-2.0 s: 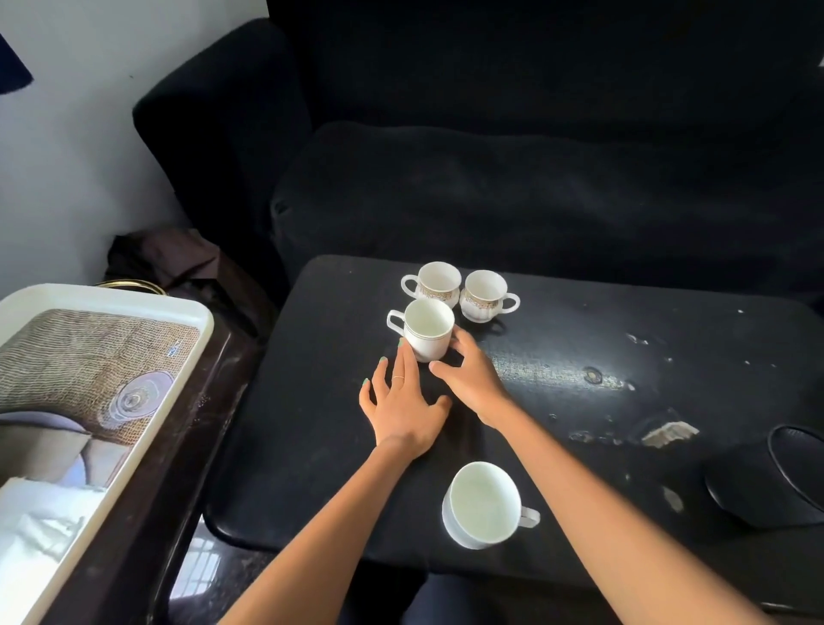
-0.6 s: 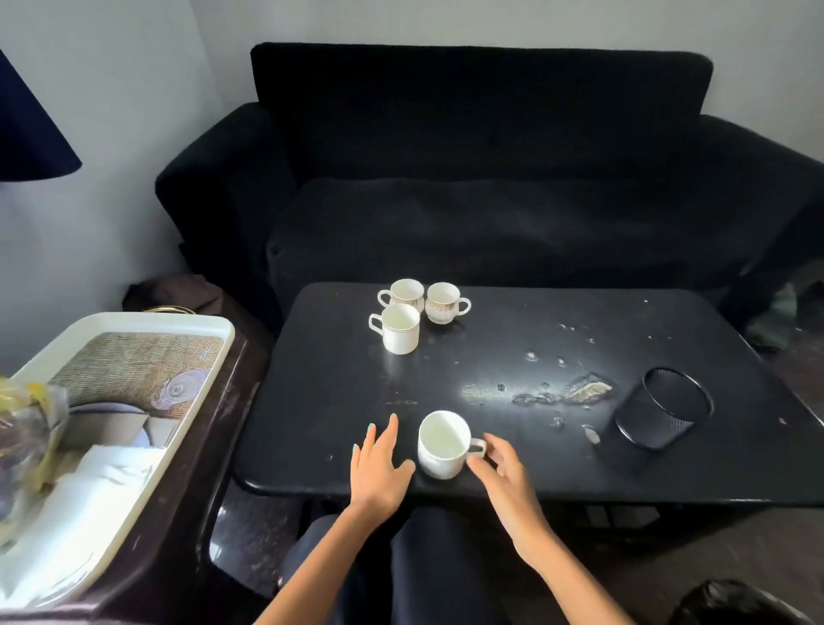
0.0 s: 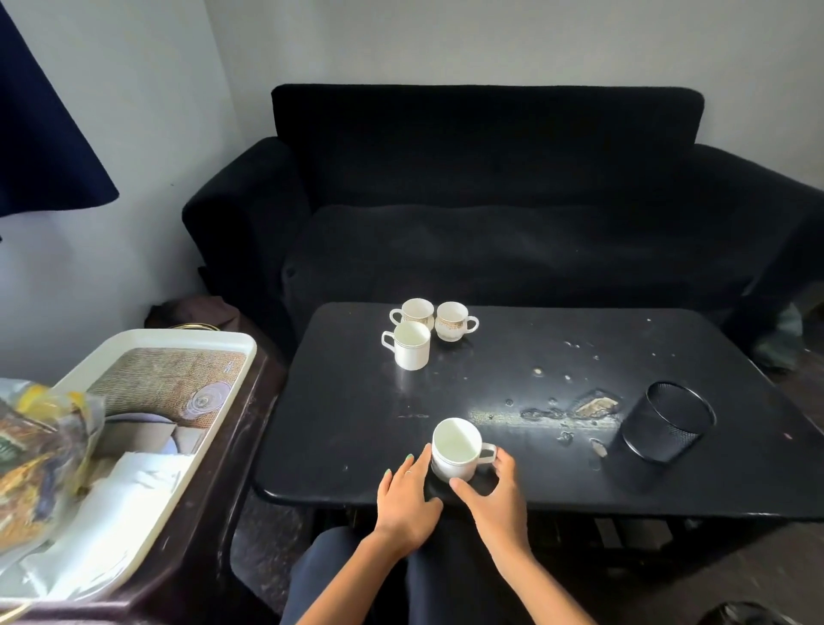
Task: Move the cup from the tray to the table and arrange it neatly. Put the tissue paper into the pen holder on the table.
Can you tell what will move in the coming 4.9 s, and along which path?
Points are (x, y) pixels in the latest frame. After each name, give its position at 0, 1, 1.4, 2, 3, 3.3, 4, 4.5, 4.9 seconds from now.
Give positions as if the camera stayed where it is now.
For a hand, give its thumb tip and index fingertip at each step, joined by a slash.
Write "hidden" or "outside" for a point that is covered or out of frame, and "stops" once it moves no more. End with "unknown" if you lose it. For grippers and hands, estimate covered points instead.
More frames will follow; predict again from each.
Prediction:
white mug: (456, 448) (454, 363) (454, 344) stops
stack of white tissue paper: (113, 518) (113, 518) (113, 518) (113, 518) (113, 518) (113, 518) (113, 518) (113, 518) (129, 493)
left hand: (428, 499)/(425, 438) (410, 370)/(383, 355) (415, 360)/(393, 349) (418, 355)/(397, 350) (409, 421)/(378, 392) (348, 404)/(315, 369) (147, 515)/(109, 484) (152, 522)/(120, 500) (152, 521)/(124, 496)
right hand: (453, 486)/(481, 449) (446, 384)/(480, 369) (447, 363)/(477, 351) (448, 357)/(481, 346) (426, 426)/(453, 391) (375, 407)/(401, 366) (161, 461)/(172, 421) (129, 480)/(155, 442) (124, 501)/(162, 455)

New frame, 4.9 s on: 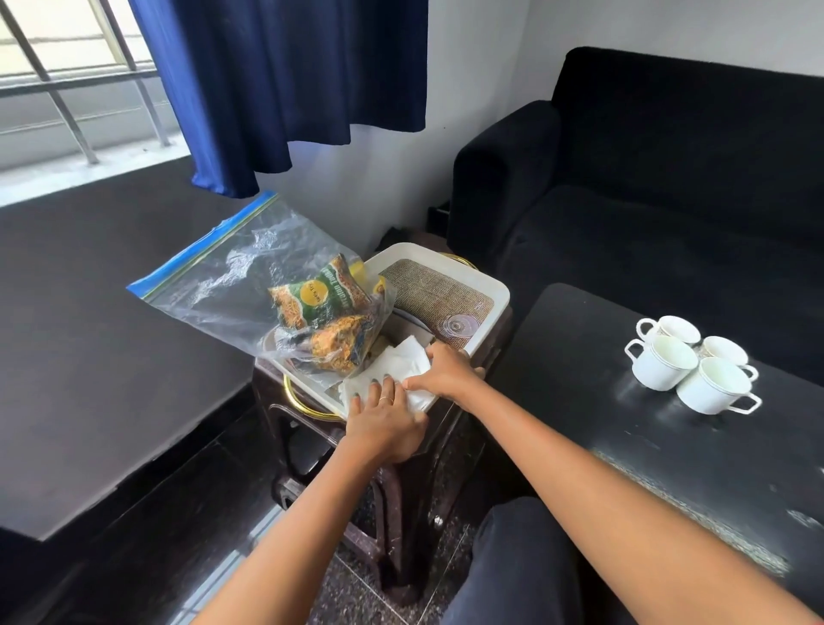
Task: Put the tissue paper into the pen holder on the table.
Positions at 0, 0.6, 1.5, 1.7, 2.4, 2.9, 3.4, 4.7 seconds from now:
stack of white tissue paper: (393, 372) (418, 344) (540, 383) (561, 403) (551, 404) (543, 401) (553, 397) (569, 404)
left hand: (420, 405)/(397, 374) (426, 362)/(400, 328) (547, 365)/(547, 369) (576, 397)/(573, 399) (556, 402)/(552, 397) (548, 401)/(542, 394) (559, 391)/(583, 398) (555, 363)/(575, 383)
right hand: (401, 378)/(425, 356) (424, 359)/(436, 357) (567, 398)/(550, 372) (603, 399)/(588, 385) (617, 407)/(604, 396) (699, 373)/(681, 375) (606, 389)/(599, 377) (603, 417)/(600, 395)

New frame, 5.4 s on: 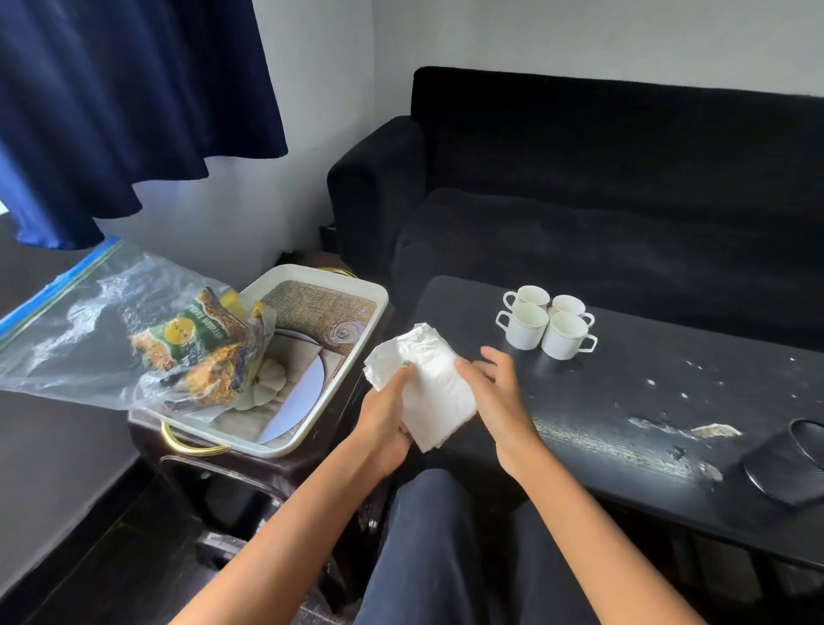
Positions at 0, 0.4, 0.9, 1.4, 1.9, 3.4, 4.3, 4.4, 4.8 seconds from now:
stack of white tissue paper: (425, 385) (423, 388) (500, 407) (649, 408) (798, 415) outside outside outside (800, 424)
black mesh pen holder: (788, 463) (788, 463) (788, 463) (788, 463) (788, 463) (788, 463) (796, 459) (787, 455) (754, 440)
left hand: (415, 364)/(425, 365) (421, 367)/(431, 365) (494, 385)/(505, 379) (601, 404)/(608, 407) (723, 400)/(730, 399) (811, 442)/outside (778, 479)/(769, 459) (766, 471)/(754, 447) (714, 431)/(700, 409)
right hand: (456, 359)/(475, 344) (445, 368)/(443, 357) (517, 407)/(510, 397) (662, 413)/(660, 408) (806, 436)/(810, 430) outside (793, 500)/outside (781, 496)/(820, 465) (740, 469)/(798, 457)

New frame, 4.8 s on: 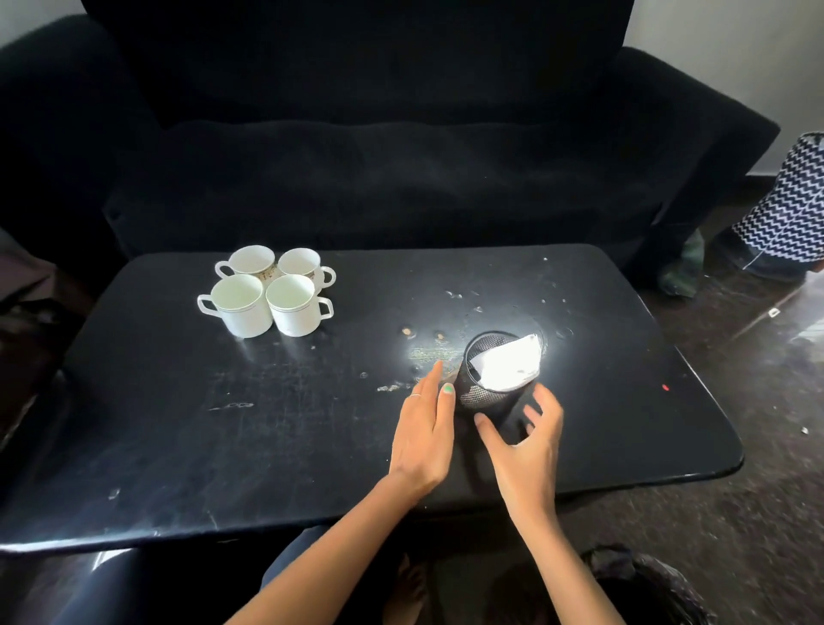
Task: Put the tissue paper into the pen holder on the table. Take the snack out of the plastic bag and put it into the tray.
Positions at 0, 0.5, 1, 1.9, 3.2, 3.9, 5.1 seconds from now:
stack of white tissue paper: (507, 363) (467, 339) (407, 278) (398, 248) (388, 251) stops
black mesh pen holder: (494, 375) (455, 356) (397, 295) (389, 265) stops
left hand: (446, 387)/(439, 359) (408, 373)/(401, 341) (372, 322)/(362, 299) (383, 311)/(361, 280) (326, 377)/(320, 333) outside outside
right hand: (477, 419)/(528, 385) (427, 384)/(483, 351) (376, 321)/(425, 286) (387, 302)/(408, 273) (361, 371)/(362, 335) outside outside

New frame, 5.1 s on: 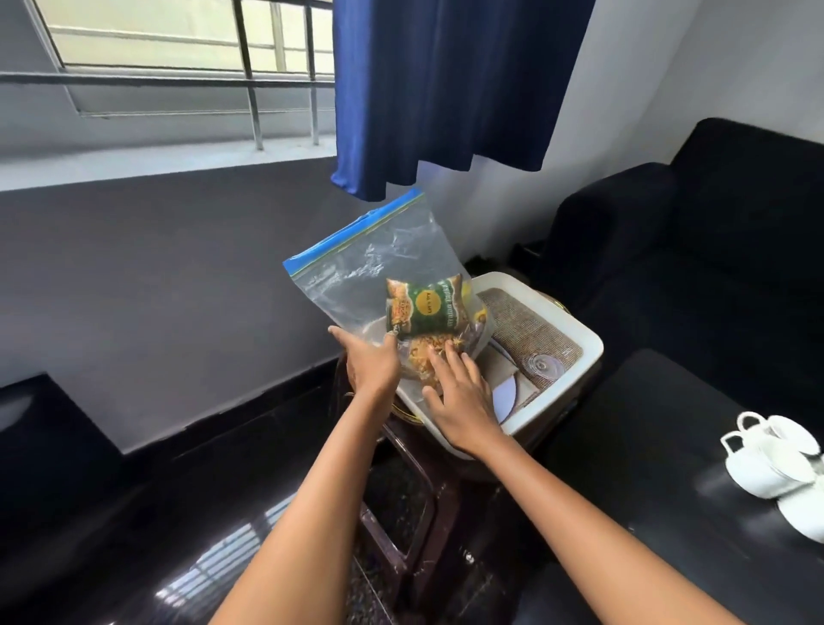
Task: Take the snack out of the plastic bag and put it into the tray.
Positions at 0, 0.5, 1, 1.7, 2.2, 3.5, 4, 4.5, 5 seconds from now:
clear zip bag of snacks with blue seal: (397, 286) (497, 309) (503, 341) (515, 418) (500, 405) (499, 407) (495, 410) (499, 408) (508, 411)
left hand: (393, 330)/(328, 326) (445, 320)/(460, 296) (478, 348)/(486, 336) (548, 359)/(548, 360) (595, 399)/(602, 404) (614, 410)/(608, 415) (604, 417)/(600, 421) (610, 409)/(606, 416) (583, 411)/(589, 418)
right hand: (425, 384)/(430, 342) (428, 379)/(438, 330) (585, 381)/(564, 373) (586, 416)/(593, 401) (562, 442)/(576, 431) (615, 425)/(611, 428) (618, 439)/(613, 436) (619, 424)/(613, 426) (603, 433)/(604, 419)

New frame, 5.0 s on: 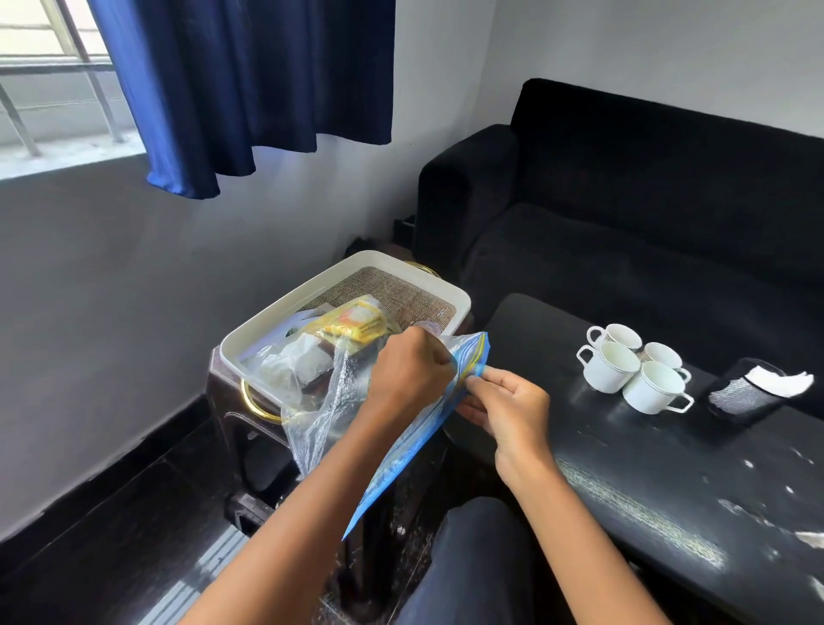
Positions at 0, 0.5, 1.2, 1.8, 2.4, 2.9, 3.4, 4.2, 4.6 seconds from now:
clear zip bag of snacks with blue seal: (358, 389) (364, 388) (369, 385) (377, 377) (374, 369) (381, 362) (402, 349) (399, 357) (380, 347)
left hand: (443, 366)/(451, 371) (440, 352)/(451, 355) (430, 362)/(438, 370) (460, 388)/(451, 392) (431, 362)/(438, 362) (441, 382)/(444, 389) (427, 325)/(430, 328) (453, 362)/(451, 319) (384, 309)/(411, 303)
right hand: (465, 381)/(462, 369) (452, 381)/(451, 379) (474, 391)/(472, 374) (456, 398)/(450, 402) (449, 408)/(446, 418) (467, 420)/(458, 414) (472, 423)/(472, 418) (455, 400)/(472, 429) (393, 388)/(386, 367)

